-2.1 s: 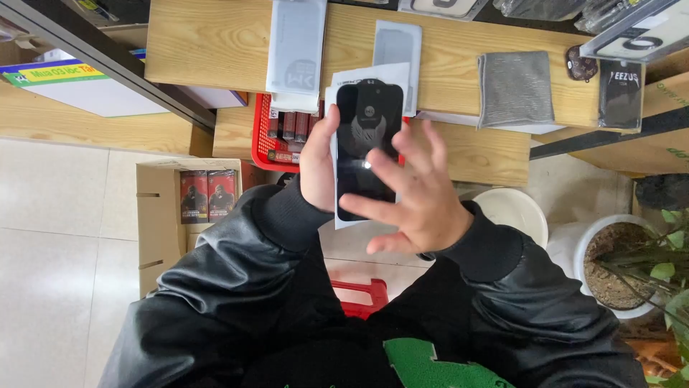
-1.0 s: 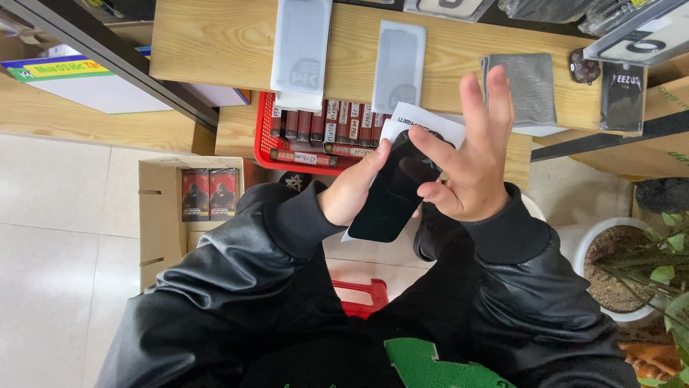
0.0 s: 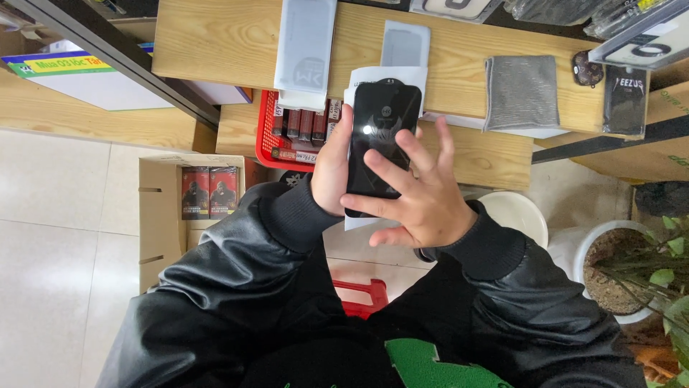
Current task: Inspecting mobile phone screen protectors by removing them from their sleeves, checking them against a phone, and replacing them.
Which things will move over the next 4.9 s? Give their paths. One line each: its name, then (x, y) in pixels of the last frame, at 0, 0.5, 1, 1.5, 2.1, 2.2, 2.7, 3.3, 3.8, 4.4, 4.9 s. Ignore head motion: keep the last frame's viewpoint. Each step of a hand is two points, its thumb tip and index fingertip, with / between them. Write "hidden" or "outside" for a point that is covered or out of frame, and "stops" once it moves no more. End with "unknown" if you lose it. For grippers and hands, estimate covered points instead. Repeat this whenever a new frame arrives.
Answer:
black glass screen protector: (381, 145) (406, 164) (415, 183) (404, 171) (402, 166) (401, 164) (362, 126) (336, 108) (356, 117) (341, 119) (364, 126)
white translucent protector sleeve: (381, 138) (398, 156) (408, 151) (386, 144) (393, 156) (393, 157) (372, 147) (351, 142) (343, 152) (352, 147) (348, 152)
left hand: (343, 108)/(409, 118) (384, 133)/(429, 127) (403, 153)/(431, 133) (386, 147)/(430, 158) (371, 125)/(426, 140) (369, 123)/(421, 134) (321, 92)/(404, 108) (291, 80)/(367, 76) (313, 87)/(375, 85) (291, 84)/(355, 78) (325, 93)/(381, 98)
right hand: (373, 247)/(340, 201) (404, 222)/(377, 164) (430, 200)/(431, 132) (447, 177)/(455, 104) (444, 188)/(455, 103) (444, 193)/(452, 106) (417, 224)/(393, 149) (412, 249)/(374, 186) (404, 248)/(369, 189) (418, 231)/(392, 168) (410, 248)/(378, 190)

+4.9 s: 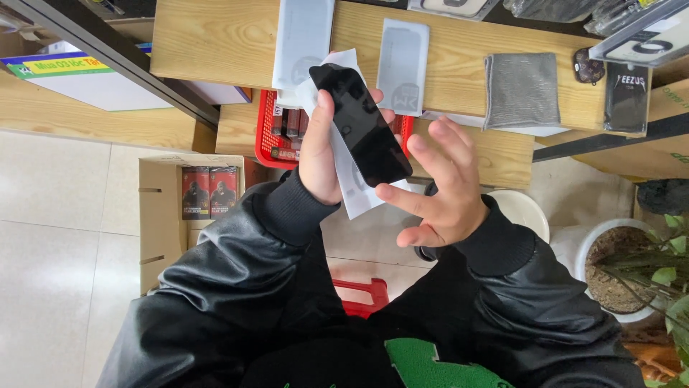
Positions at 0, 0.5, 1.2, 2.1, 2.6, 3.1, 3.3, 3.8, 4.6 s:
black glass screen protector: (361, 125) (380, 140) (410, 180) (416, 146) (457, 137) (459, 141) (459, 141) (461, 137) (462, 135)
white translucent protector sleeve: (344, 151) (354, 146) (397, 158) (395, 134) (356, 122) stops
left hand: (321, 93)/(378, 97) (376, 125)/(392, 115) (425, 208)/(430, 117) (426, 176)/(403, 87) (377, 130)/(379, 103) (377, 130)/(376, 102) (378, 130)/(377, 101) stops
right hand: (408, 248)/(375, 190) (415, 248)/(376, 190) (455, 207)/(420, 151) (427, 153)/(417, 97) (512, 117)/(428, 109) (519, 124)/(435, 110) (515, 125)/(432, 106) (526, 117)/(423, 119) (524, 111)/(424, 114)

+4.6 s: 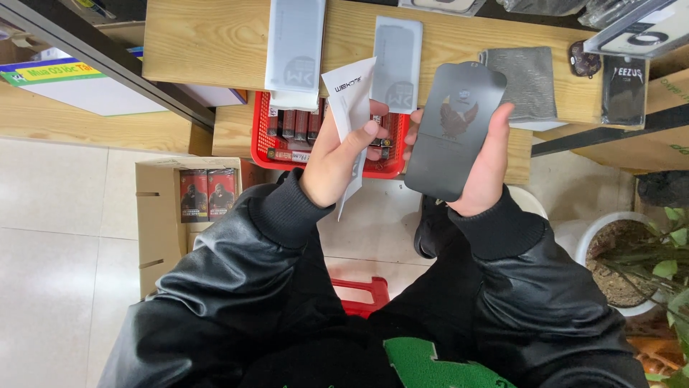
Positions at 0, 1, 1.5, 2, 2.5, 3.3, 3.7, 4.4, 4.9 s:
right hand: (515, 106)/(416, 112) (510, 110)/(422, 113) (516, 112)/(418, 117) (503, 116)/(415, 116) (505, 122)/(416, 115) (497, 130)/(420, 112) (485, 136)/(411, 115) (487, 143)/(428, 107) (489, 138)/(416, 111)

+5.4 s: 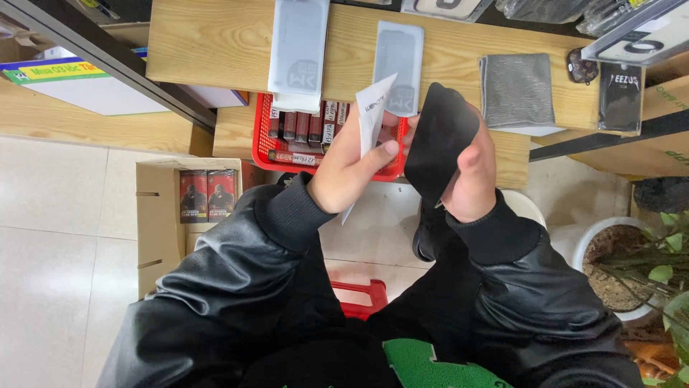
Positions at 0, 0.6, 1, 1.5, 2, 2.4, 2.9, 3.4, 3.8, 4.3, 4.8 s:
black glass screen protector: (440, 142) (415, 132) (373, 117) (375, 119) (371, 118) (368, 118) (369, 118) (367, 119) (369, 119) (370, 123) (376, 131)
white translucent protector sleeve: (369, 129) (394, 136) (359, 156) stops
left hand: (395, 138)/(388, 93) (414, 161)/(412, 107) (347, 101)/(407, 113) (346, 100)/(401, 110) (341, 108)/(389, 117) (339, 108)/(391, 116) (337, 103)/(395, 121) (329, 101)/(396, 119) (331, 107)/(387, 109) (334, 110)/(387, 105) (338, 123)/(391, 116)
right hand: (471, 149)/(436, 101) (417, 153)/(445, 91) (447, 130)/(430, 90) (439, 135)/(417, 109) (437, 132)/(405, 118) (434, 133)/(400, 118) (437, 135)/(403, 121) stops

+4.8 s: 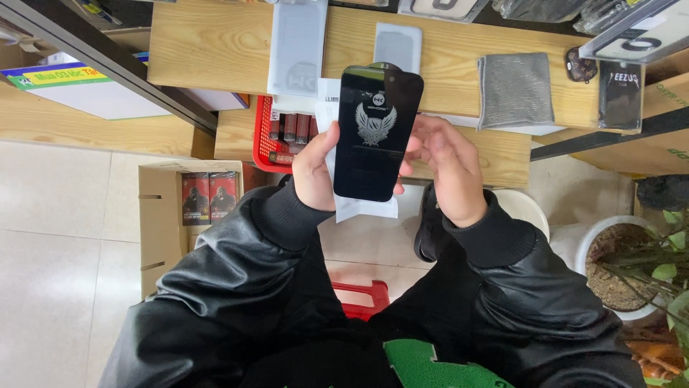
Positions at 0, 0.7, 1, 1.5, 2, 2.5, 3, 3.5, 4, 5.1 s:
black glass screen protector: (375, 131) (384, 135) (385, 131) (382, 129) (384, 131) (424, 136) (463, 148) (468, 134) (464, 121) (463, 121)
white translucent protector sleeve: (356, 156) (359, 156) (360, 156) (359, 156) (361, 156) (402, 156) (389, 168) (383, 172) (384, 150) (380, 149)
left hand: (337, 124)/(389, 117) (364, 130)/(402, 121) (357, 114)/(401, 117) (363, 117)/(405, 113) (354, 118)/(409, 119) (412, 165)/(430, 118) (389, 146)/(398, 126) (393, 147)/(400, 142) (387, 145)/(393, 147) (379, 148)/(392, 144)
right hand: (435, 137)/(402, 124) (435, 137)/(403, 128) (439, 135)/(409, 123) (438, 132)/(408, 119) (439, 135)/(415, 114) (410, 148)/(437, 91) (508, 125)/(490, 74) (526, 109)/(499, 79) (524, 99)/(504, 86) (517, 103)/(502, 89)

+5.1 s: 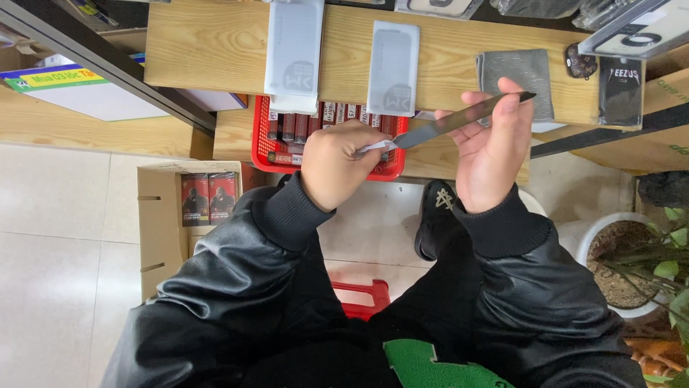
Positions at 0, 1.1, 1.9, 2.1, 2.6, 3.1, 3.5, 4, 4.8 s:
black glass screen protector: (461, 119) (406, 125) hidden hidden hidden hidden hidden hidden hidden
white translucent protector sleeve: (377, 148) (373, 189) (374, 192) (377, 190) (385, 177) (384, 169) (385, 175) (382, 163) (384, 158)
left hand: (376, 146)/(389, 142) (392, 148)/(390, 152) (395, 143)/(396, 146) (398, 138)/(397, 142) (405, 142)/(399, 132) (403, 154)/(407, 142) (408, 152)/(409, 139) (392, 124)/(391, 131) (375, 121)/(380, 126)
right hand: (515, 100)/(499, 85) (413, 137)/(427, 98) (407, 159)/(398, 136) (403, 161)/(401, 129) (407, 151)/(415, 121) (404, 142)/(412, 126) (399, 149)/(405, 139) (388, 150)/(388, 128) (373, 170)/(363, 166)

